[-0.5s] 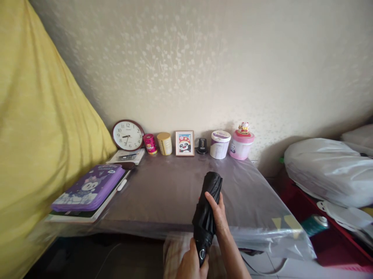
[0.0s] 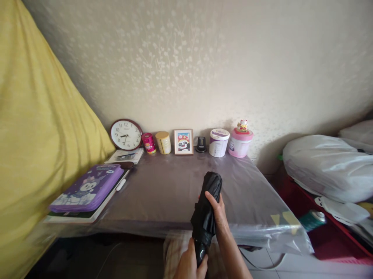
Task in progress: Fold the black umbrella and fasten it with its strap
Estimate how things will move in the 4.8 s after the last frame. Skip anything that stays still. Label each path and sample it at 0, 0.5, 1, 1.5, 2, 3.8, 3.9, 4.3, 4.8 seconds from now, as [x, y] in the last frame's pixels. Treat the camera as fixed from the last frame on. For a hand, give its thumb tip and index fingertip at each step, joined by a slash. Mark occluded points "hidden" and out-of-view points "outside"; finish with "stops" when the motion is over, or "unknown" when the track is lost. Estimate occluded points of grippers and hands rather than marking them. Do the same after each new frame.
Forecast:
black folding umbrella: [206, 215] [205, 212] [202, 207] [197, 212] [197, 220] [200, 232] [192, 229] [181, 229] [182, 226]
right hand: [207, 192]/[209, 190] [210, 192]/[214, 190] [202, 194]/[208, 191] [197, 196]/[202, 191] [201, 191]/[204, 189] unknown

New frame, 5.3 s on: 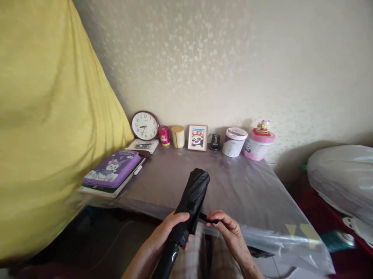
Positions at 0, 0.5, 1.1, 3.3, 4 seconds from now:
black folding umbrella: [187, 215] [191, 216] [193, 217] [212, 208] [209, 205]
left hand: [187, 213]/[191, 218] [194, 219]/[195, 215] [198, 226]/[198, 213] [203, 238]/[195, 212] [201, 232]/[194, 210]
right hand: [215, 222]/[211, 222] [216, 221]/[209, 221] [207, 218]/[199, 218] [245, 179]/[232, 175] [228, 182]/[221, 180]

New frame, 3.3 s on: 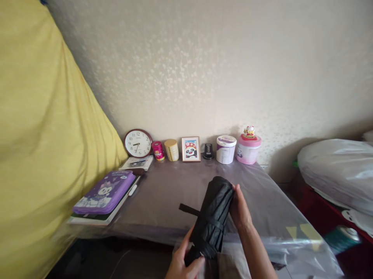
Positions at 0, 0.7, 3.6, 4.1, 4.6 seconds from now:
right hand: [237, 185]/[225, 182] [222, 191]/[216, 189] [226, 189]/[217, 184] [226, 181]/[217, 181] [225, 189]/[218, 188]

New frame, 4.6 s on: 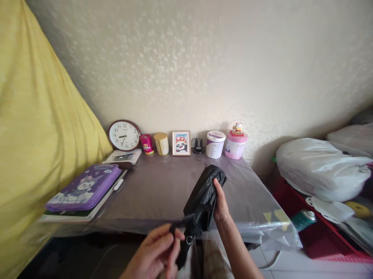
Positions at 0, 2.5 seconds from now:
black folding umbrella: [200, 207] [197, 222]
left hand: [172, 236]/[181, 237] [193, 251]/[185, 232]
right hand: [213, 181]/[207, 181] [204, 188]/[210, 186]

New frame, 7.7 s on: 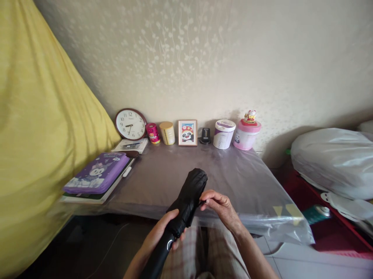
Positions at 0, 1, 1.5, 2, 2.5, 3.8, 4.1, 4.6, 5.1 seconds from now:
black folding umbrella: [182, 212] [184, 212] [185, 212] [188, 213] [192, 213] [191, 199] [193, 197] stops
left hand: [177, 209]/[186, 229] [184, 219]/[179, 201] [187, 222]/[181, 202] [188, 216]/[188, 210] [185, 217]/[195, 237] [193, 214]/[182, 194] [191, 217]/[183, 195] [186, 219]/[186, 198] [182, 214]/[177, 196]
right hand: [206, 200]/[203, 201] [200, 207]/[195, 209] [194, 208]/[192, 207] [198, 205]/[190, 197] [212, 177]/[200, 181] [197, 189]/[197, 189] [192, 192]/[197, 191] [196, 189]/[196, 193] [213, 194]/[213, 197]

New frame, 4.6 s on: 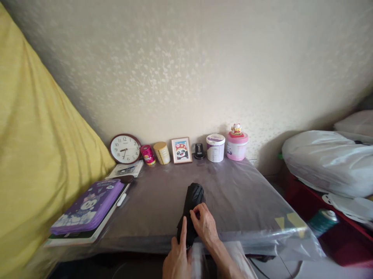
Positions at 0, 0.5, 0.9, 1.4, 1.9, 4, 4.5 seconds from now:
black folding umbrella: [189, 219] [188, 218] [185, 218] [180, 214] hidden [195, 202] [195, 209]
left hand: [186, 248]/[184, 221] [180, 242]/[174, 220] [178, 249]/[180, 225] [155, 251]/[169, 222] unknown
right hand: [193, 210]/[194, 214] [211, 212]/[213, 216] [219, 211]/[219, 214] [220, 212]/[221, 215] [221, 211]/[221, 216] [213, 230]/[208, 235] [244, 216]/[238, 215]

